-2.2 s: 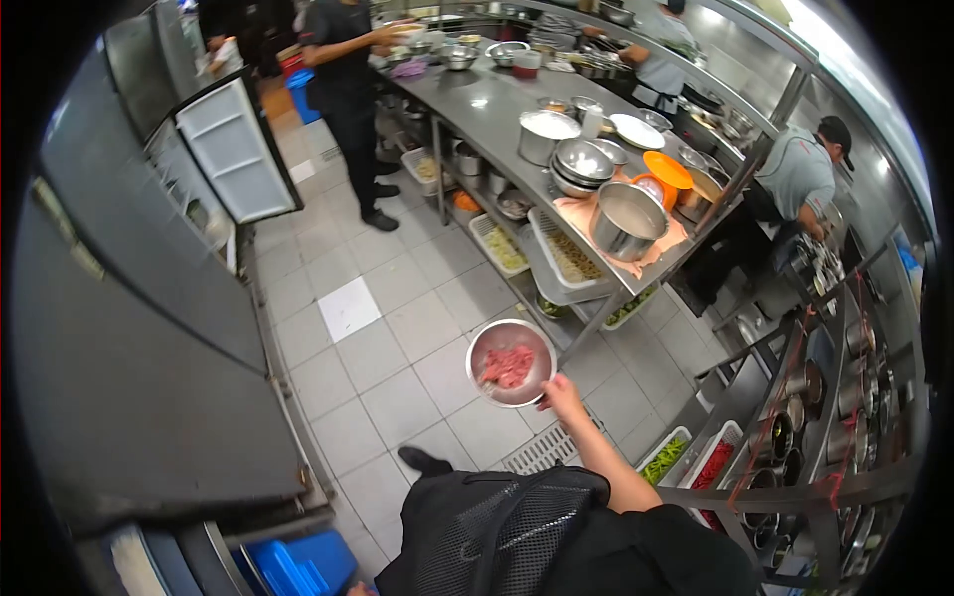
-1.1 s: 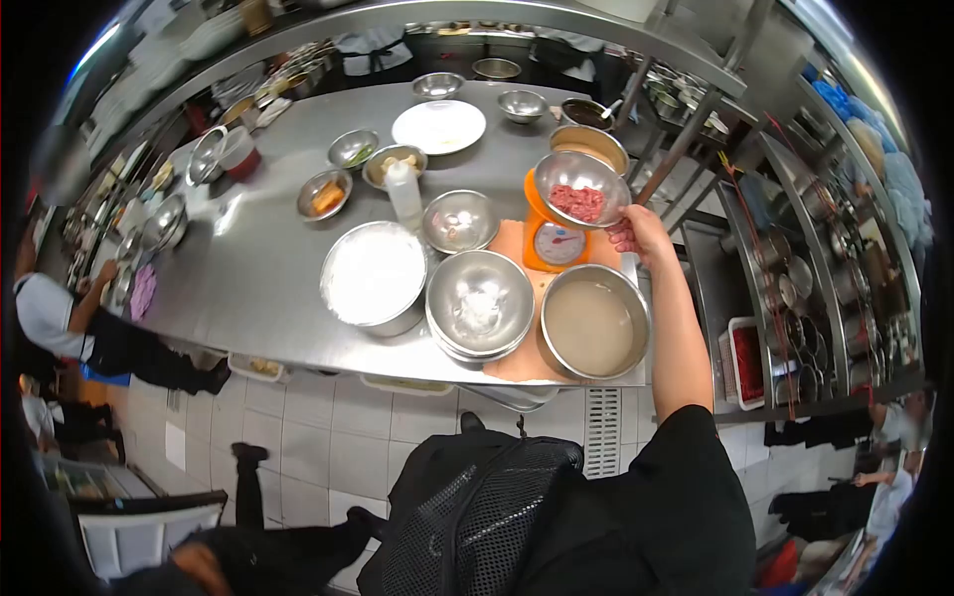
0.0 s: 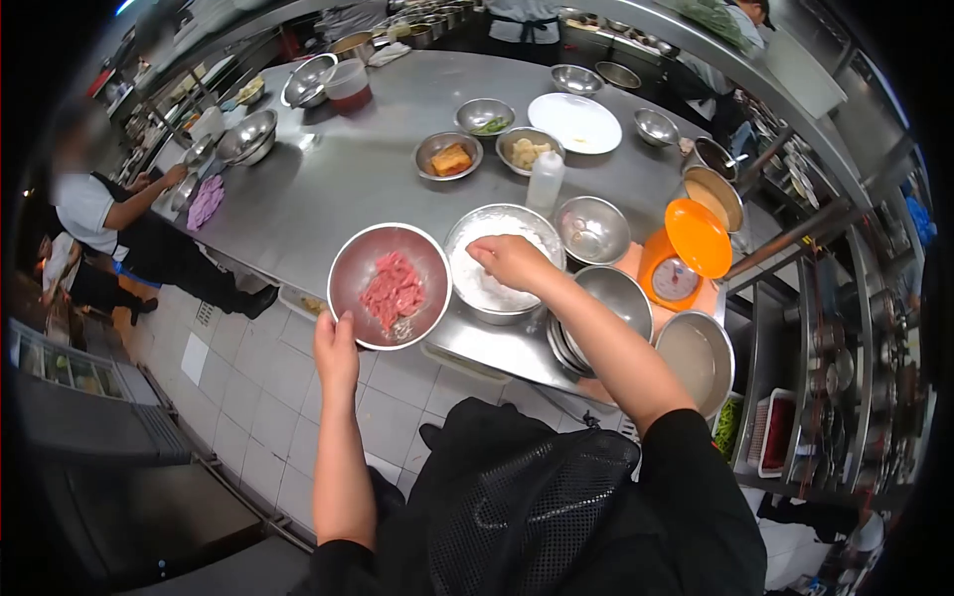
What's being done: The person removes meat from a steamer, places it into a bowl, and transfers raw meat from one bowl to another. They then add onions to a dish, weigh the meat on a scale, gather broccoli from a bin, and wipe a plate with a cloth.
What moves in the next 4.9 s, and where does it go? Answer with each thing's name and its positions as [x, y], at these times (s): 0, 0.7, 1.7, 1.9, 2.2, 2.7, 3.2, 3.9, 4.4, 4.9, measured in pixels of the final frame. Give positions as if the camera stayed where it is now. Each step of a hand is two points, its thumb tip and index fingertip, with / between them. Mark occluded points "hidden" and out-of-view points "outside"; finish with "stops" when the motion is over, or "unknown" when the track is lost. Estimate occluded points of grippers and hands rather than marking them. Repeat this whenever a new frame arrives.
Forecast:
steel bowl of raw meat: [389, 286] [399, 310] [317, 291] [322, 270] [338, 191] [430, 109] stops
wide-rimmed steel bowl: [577, 79] [577, 79] [577, 79] [577, 79] [577, 79] [577, 79] hidden hidden [667, 137] [653, 123]
steel bowl with pale vegetable slivers: [656, 127] [656, 127] [656, 127] [656, 127] [656, 127] [656, 127] [656, 127] [656, 127] [651, 121] [636, 95]
left hand: [349, 309]/[354, 312] [357, 323]/[359, 332] [279, 300]/[284, 306] [287, 273]/[287, 281] [305, 196]/[305, 204] [381, 108]/[379, 116] [553, 81]/[559, 66] [626, 92]/[621, 83] [649, 128]/[646, 123] [631, 106]/[631, 100]
right hand: [475, 251]/[474, 256] [407, 322]/[386, 296] [310, 310]/[307, 299] [303, 272]/[303, 265] [334, 199]/[332, 186] [466, 205]/[473, 196] [545, 264]/[556, 260] [612, 352]/[616, 349] [629, 384]/[633, 382] [677, 365]/[683, 362]

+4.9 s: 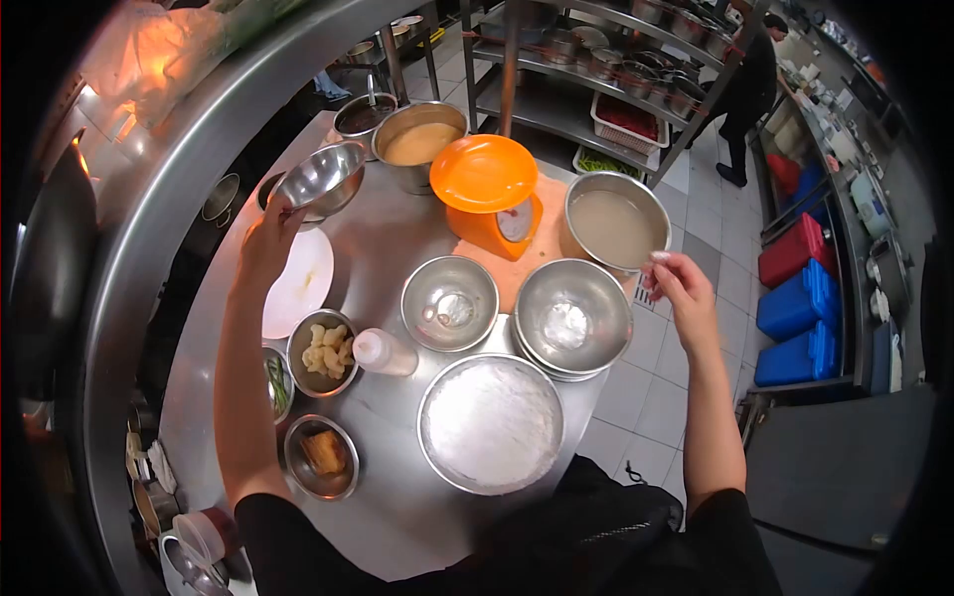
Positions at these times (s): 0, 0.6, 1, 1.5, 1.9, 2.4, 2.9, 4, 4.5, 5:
wide-rimmed steel bowl: [319, 182] [544, 280] [600, 321] [585, 332] [577, 325] [572, 318] stops
steel bowl with pale vegetable slivers: [279, 194] [493, 266] [571, 295] [568, 230] [577, 203] [617, 123] [675, 77] hidden hidden hidden
left hand: [299, 208]/[288, 205] [517, 380]/[496, 349] [585, 397]/[578, 372] [568, 415]/[561, 393] [562, 388]/[561, 361] [530, 366]/[497, 354] [514, 361]/[488, 360] [660, 436]/[657, 444] [628, 507]/[625, 509] [542, 549]/[542, 539]
right hand: [659, 261]/[652, 251] [599, 234]/[593, 230] [605, 219]/[606, 215] [610, 226]/[620, 227] [625, 204]/[635, 212] [642, 128]/[645, 135] [687, 90]/[683, 93] [601, 148]/[588, 143] [596, 246]/[585, 241] [603, 230]/[597, 227]

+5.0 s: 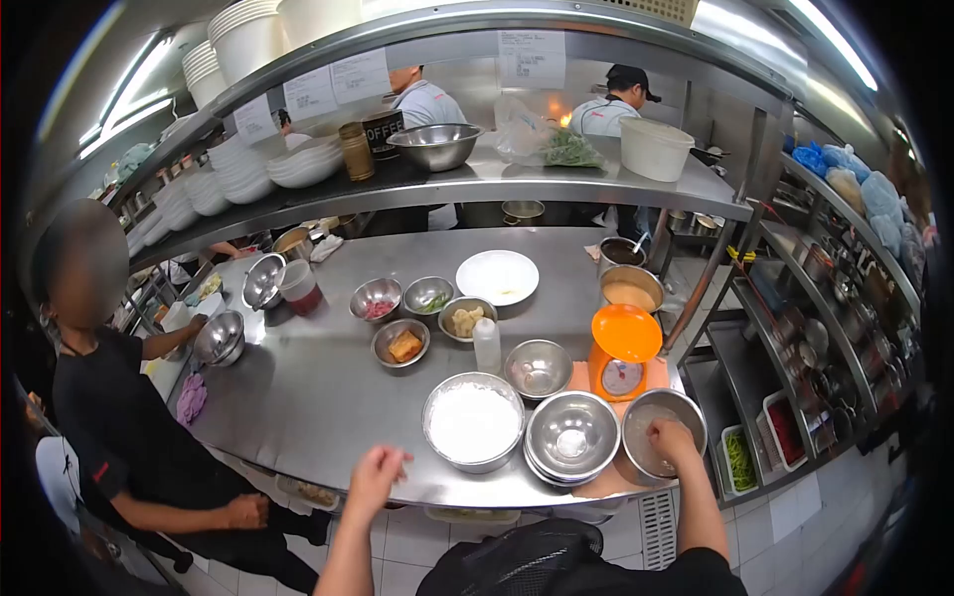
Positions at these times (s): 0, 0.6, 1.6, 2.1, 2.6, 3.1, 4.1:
wide-rimmed steel bowl: [572, 434] [572, 434] [577, 423] [575, 452] [445, 573] outside [482, 558]
left hand: [401, 450]/[407, 455] [511, 59]/[501, 68] [321, 483]/[331, 490] [327, 521]/[337, 528] [418, 572]/[424, 569] outside [466, 552]/[462, 548]
right hand: [652, 431]/[653, 429] [657, 440]/[658, 440] [619, 404]/[623, 398] [615, 470]/[618, 475] [469, 565]/[473, 566] [524, 570]/[531, 572] [541, 509]/[544, 499]

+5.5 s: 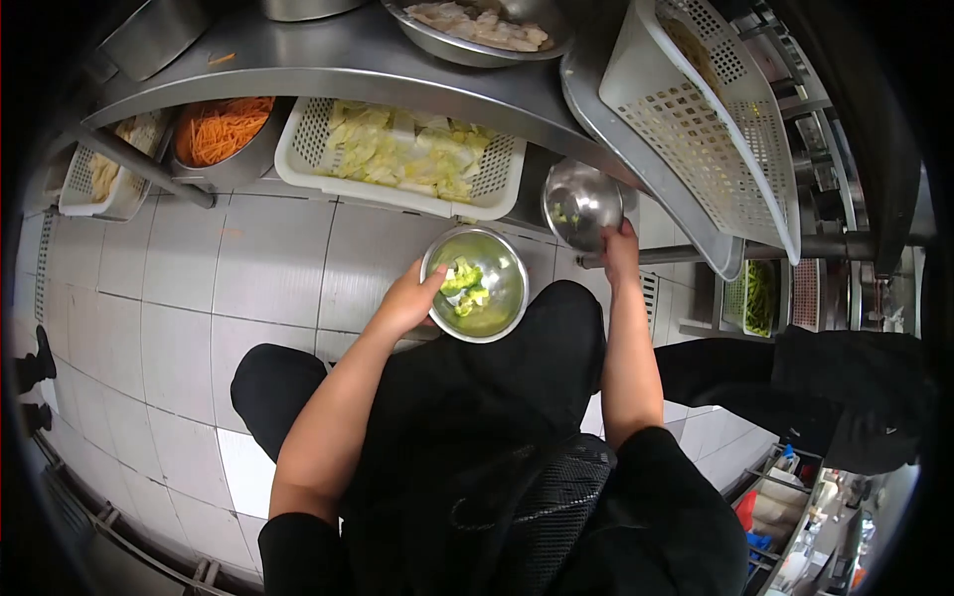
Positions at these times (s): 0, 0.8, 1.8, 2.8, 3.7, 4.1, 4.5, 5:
wide-rimmed steel bowl: [474, 283] [472, 295] [477, 313] [485, 288] [486, 291] [488, 293] [458, 366] hidden
steel bowl for broccoli: [583, 204] [494, 291] [497, 311] [506, 284] [503, 288] [509, 288] [496, 377] hidden
left hand: [448, 263]/[443, 261] [435, 269]/[438, 261] [446, 282]/[449, 272] [452, 256]/[456, 248] [453, 265]/[457, 257] [455, 262]/[462, 254] [413, 351]/[414, 335] unknown
right hand: [598, 223]/[600, 213] [553, 198]/[564, 186] [537, 152]/[556, 128] [583, 190]/[598, 175] [568, 188]/[584, 168] [548, 255]/[556, 221] [561, 329]/[562, 315] unknown

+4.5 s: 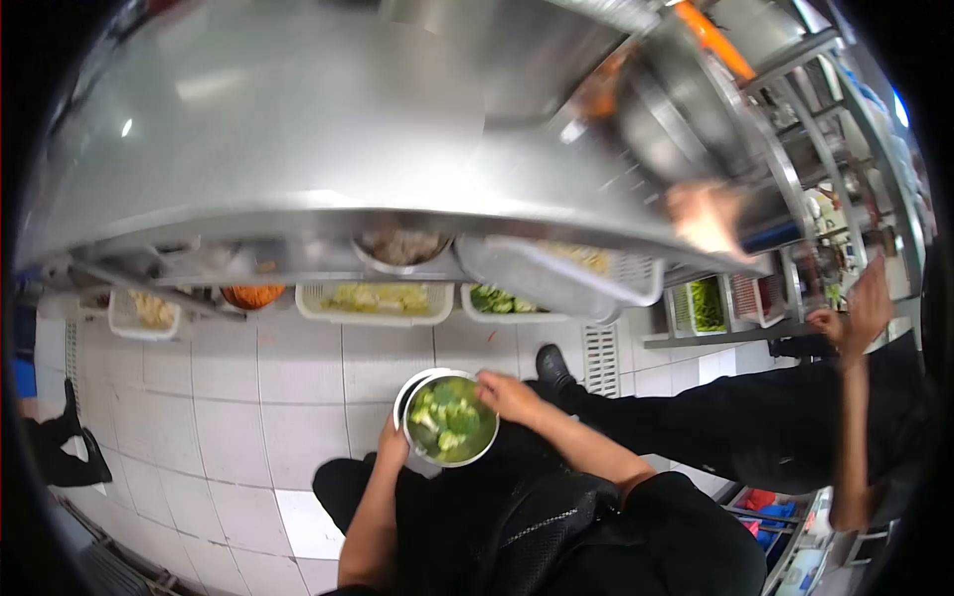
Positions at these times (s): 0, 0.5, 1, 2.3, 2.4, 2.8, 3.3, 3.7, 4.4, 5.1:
wide-rimmed steel bowl: [437, 416] [348, 386] [759, 63] outside outside hidden outside [723, 91] stops
steel bowl for broccoli: [452, 419] [728, 375] [857, 103] [765, 39] [756, 38] [746, 32] [731, 34] [748, 17] outside [170, 47]
left hand: [404, 411]/[404, 401] [115, 419]/[191, 357] outside unknown
right hand: [480, 387]/[481, 378] [771, 346]/[760, 323] [868, 153]/[860, 145] [793, 48]/[787, 57] [786, 48]/[780, 57] [783, 66]/[779, 74] [769, 58]/[769, 71] [777, 49]/[767, 51] outside outside

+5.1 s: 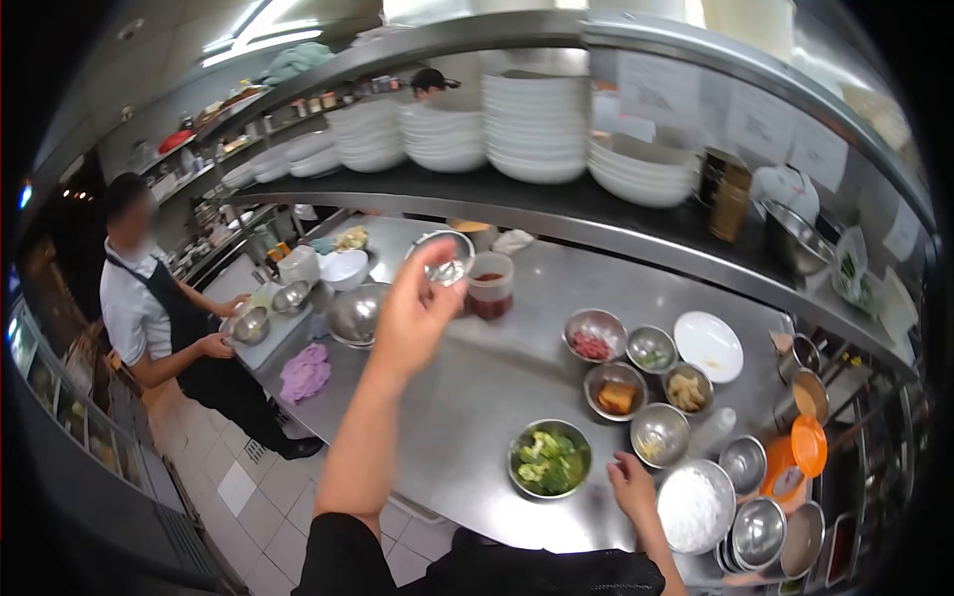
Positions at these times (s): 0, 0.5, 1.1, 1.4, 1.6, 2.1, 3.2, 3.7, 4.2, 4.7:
pale green cloth: [298, 61] [300, 61] [290, 160] [591, 370] [724, 455] [758, 582] [751, 345] [760, 358] [803, 376] [792, 394]
white oval plate: [708, 346] [708, 346] [708, 346] [708, 346] [708, 346] [704, 356] [759, 358] [746, 353] [744, 350] [733, 348]
left hand: [461, 279]/[449, 241] [303, 43]/[274, 27] [284, 162]/[259, 137] [553, 415]/[568, 378] [673, 345]/[673, 339] [683, 327]/[676, 325] [735, 312]/[731, 306] [728, 305]/[723, 303] [732, 301]/[725, 298] [715, 308]/[714, 301]
right hand: [611, 464]/[618, 454] [600, 443]/[601, 445] [468, 385]/[494, 346] [599, 393]/[608, 373] [731, 479]/[742, 457] [771, 584]/[781, 576] [745, 377]/[746, 348] [760, 384]/[760, 368] [786, 375]/[787, 371] [794, 410]/[801, 395]

